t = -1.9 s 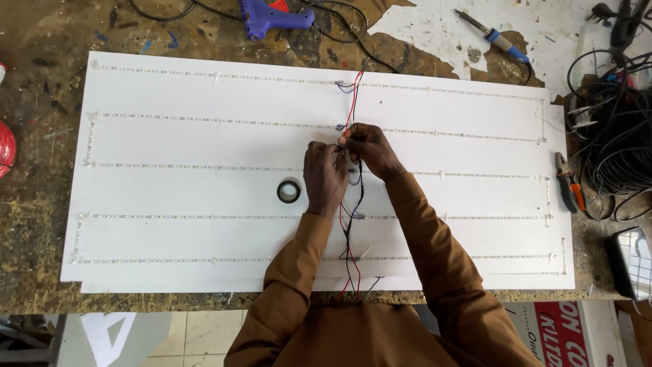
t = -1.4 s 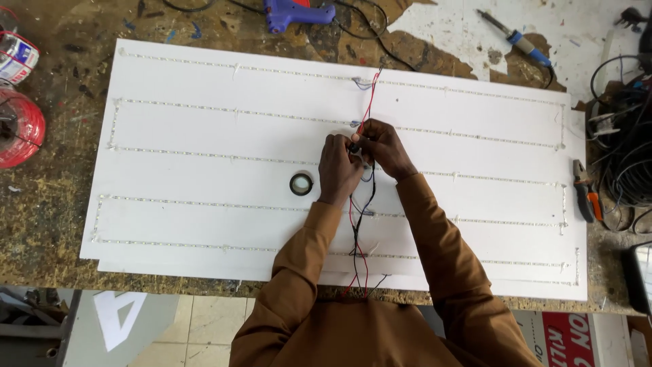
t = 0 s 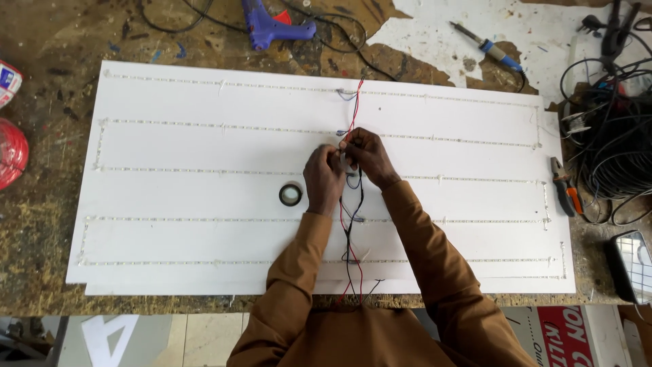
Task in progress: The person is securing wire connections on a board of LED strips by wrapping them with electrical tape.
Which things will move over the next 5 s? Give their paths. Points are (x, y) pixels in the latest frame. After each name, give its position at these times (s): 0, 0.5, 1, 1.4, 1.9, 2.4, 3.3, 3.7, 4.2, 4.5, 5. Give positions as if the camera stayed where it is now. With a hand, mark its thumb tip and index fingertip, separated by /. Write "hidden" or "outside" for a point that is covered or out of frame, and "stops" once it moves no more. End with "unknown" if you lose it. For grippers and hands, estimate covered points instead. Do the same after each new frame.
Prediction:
roll of black electrical tape: (290, 195) (290, 195) (290, 195) (290, 195) hidden hidden (283, 192) (282, 192) (285, 197) (287, 206) (223, 259)
left hand: (333, 154)/(337, 153) (341, 151)/(344, 160) (341, 149)/(347, 156) (347, 150)/(349, 159) (354, 154)/(350, 160) (314, 162)/(314, 160) (290, 199)/(287, 197) (287, 200)/(285, 199) (290, 205)/(293, 198) (300, 217)/(297, 201) (241, 257)/(239, 250)
right hand: (341, 144)/(344, 146) (343, 141)/(343, 142) (343, 138)/(343, 139) (343, 138)/(342, 141) (342, 139)/(340, 141) (340, 140)/(341, 134) (296, 194)/(295, 188) (295, 198)/(295, 198) (290, 198)/(295, 199) (294, 196)/(298, 197) (233, 243)/(235, 249)

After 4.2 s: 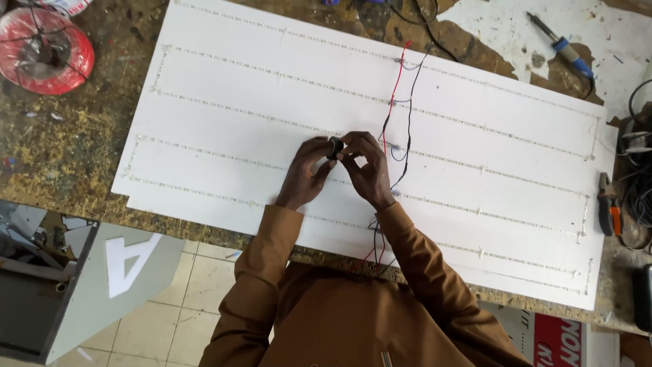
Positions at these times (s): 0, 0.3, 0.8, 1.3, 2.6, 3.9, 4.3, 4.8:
roll of black electrical tape: (334, 149) (337, 155) (277, 183) (228, 251) (187, 323) (161, 360) (162, 352) (169, 326)
strip of black electrical tape: hidden hidden hidden hidden hidden outside (190, 349) (189, 347)
left hand: (333, 160)/(338, 153) (344, 172)/(344, 156) (282, 196)/(282, 189) (235, 260)/(234, 251) (199, 355)/(196, 347) outside outside outside/(171, 362)
right hand: (337, 152)/(341, 154) (343, 149)/(347, 151) (279, 180)/(281, 186) (230, 259)/(228, 263) (184, 316)/(180, 313) outside (180, 333)/(204, 341) (179, 337)/(163, 332)

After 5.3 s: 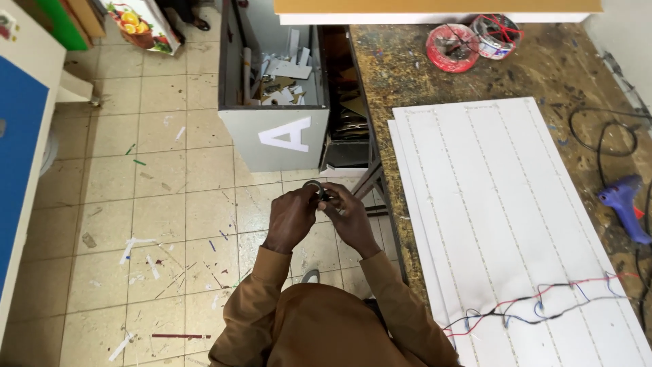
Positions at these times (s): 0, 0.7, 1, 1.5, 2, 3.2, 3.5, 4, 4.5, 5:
roll of black electrical tape: (314, 191) (324, 201) (336, 196) (362, 196) (392, 204) (474, 229) (483, 241) (492, 245) (518, 245) (518, 245)
strip of black electrical tape: (328, 199) (346, 203) (353, 205) (382, 206) (415, 214) (480, 246) (569, 277) (555, 309) (561, 304) (530, 299)
left hand: (313, 201)/(319, 193) (326, 210)/(328, 206) (335, 207)/(339, 198) (362, 206)/(366, 189) (400, 210)/(390, 207) (476, 242)/(459, 242) (472, 254)/(463, 254) (493, 257)/(478, 252) (557, 282)/(550, 271) (528, 293)/(530, 293)
right hand: (318, 201)/(320, 183) (339, 204)/(335, 195) (349, 198)/(343, 191) (370, 200)/(373, 199) (405, 207)/(406, 206) (479, 238)/(478, 238) (570, 273)/(576, 278) (568, 311)/(569, 302) (568, 308)/(562, 297) (532, 300)/(526, 292)

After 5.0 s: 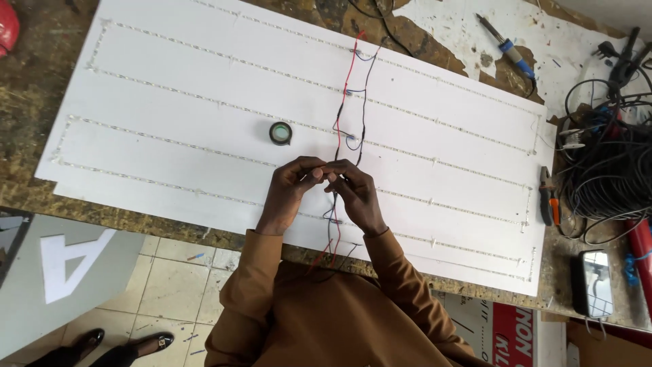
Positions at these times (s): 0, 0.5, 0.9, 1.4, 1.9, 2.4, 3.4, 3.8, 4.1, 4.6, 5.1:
strip of black electrical tape: (328, 171) (319, 172) (333, 148) (358, 144) (365, 100) (352, 92) (354, 91) (358, 92) (358, 96) (355, 84) (356, 87)
left hand: (322, 171)/(325, 164) (310, 169)/(311, 165) (320, 143)/(323, 140) (354, 137)/(357, 135) (347, 93)/(345, 90) (349, 98)/(351, 99) (353, 96)/(350, 87) (347, 94)/(353, 91) (345, 98)/(352, 95) (350, 102)/(355, 101) (351, 94)/(358, 91)
right hand: (329, 174)/(321, 170) (320, 178)/(313, 171) (344, 161)/(339, 155) (356, 143)/(354, 144) (368, 100)/(363, 102) (356, 91)/(350, 91) (360, 92)/(354, 94) (365, 92)/(362, 98) (364, 99)/(365, 108) (352, 73)/(351, 78) (357, 79)/(353, 78)

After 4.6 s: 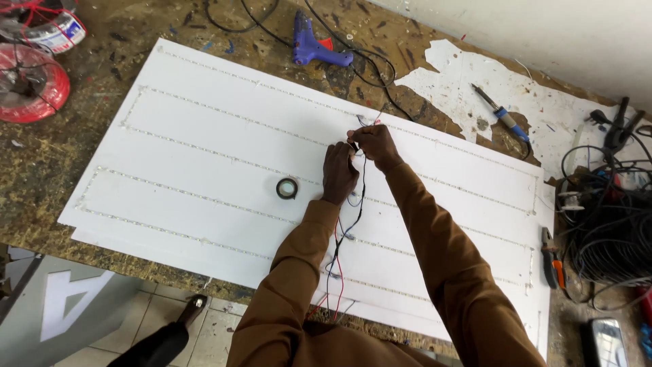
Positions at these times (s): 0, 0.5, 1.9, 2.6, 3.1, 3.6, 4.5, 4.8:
strip of black electrical tape: (354, 144) (354, 146) (359, 147) (346, 133) (357, 145) (358, 150) (357, 136) (362, 146)
left hand: (348, 159)/(353, 159) (349, 152)/(355, 150) (352, 148)/(361, 148) (352, 156)/(361, 149) (355, 148)/(361, 146) (355, 149)/(363, 146) (356, 153)/(365, 147) (357, 147)/(364, 143)
right hand: (351, 135)/(349, 138) (355, 139)/(352, 138) (361, 148)/(357, 142) (358, 137)/(357, 139) (372, 142)/(361, 124) (362, 147)/(358, 143) (362, 132)/(364, 123) (374, 141)/(363, 129)

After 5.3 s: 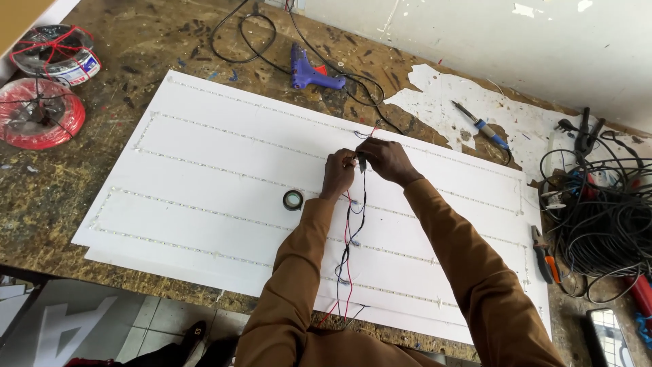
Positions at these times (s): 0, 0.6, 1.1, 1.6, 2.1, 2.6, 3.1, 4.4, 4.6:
strip of black electrical tape: (362, 161) (347, 145) (363, 156) (358, 154) (350, 148) (359, 158) (358, 162) (344, 158) (348, 162)
left hand: (353, 162)/(358, 158) (351, 168)/(359, 159) (355, 160)/(363, 157) (350, 162)/(355, 158) (350, 165)/(357, 157) (353, 167)/(355, 157) (349, 166)/(353, 156) (345, 167)/(329, 144) (343, 170)/(344, 154)
right hand: (363, 153)/(357, 150) (354, 151)/(353, 153) (373, 154)/(363, 143) (361, 148)/(359, 146) (356, 150)/(355, 145) (361, 152)/(358, 153) (362, 157)/(359, 163) (354, 156)/(346, 154) (355, 157)/(350, 157)

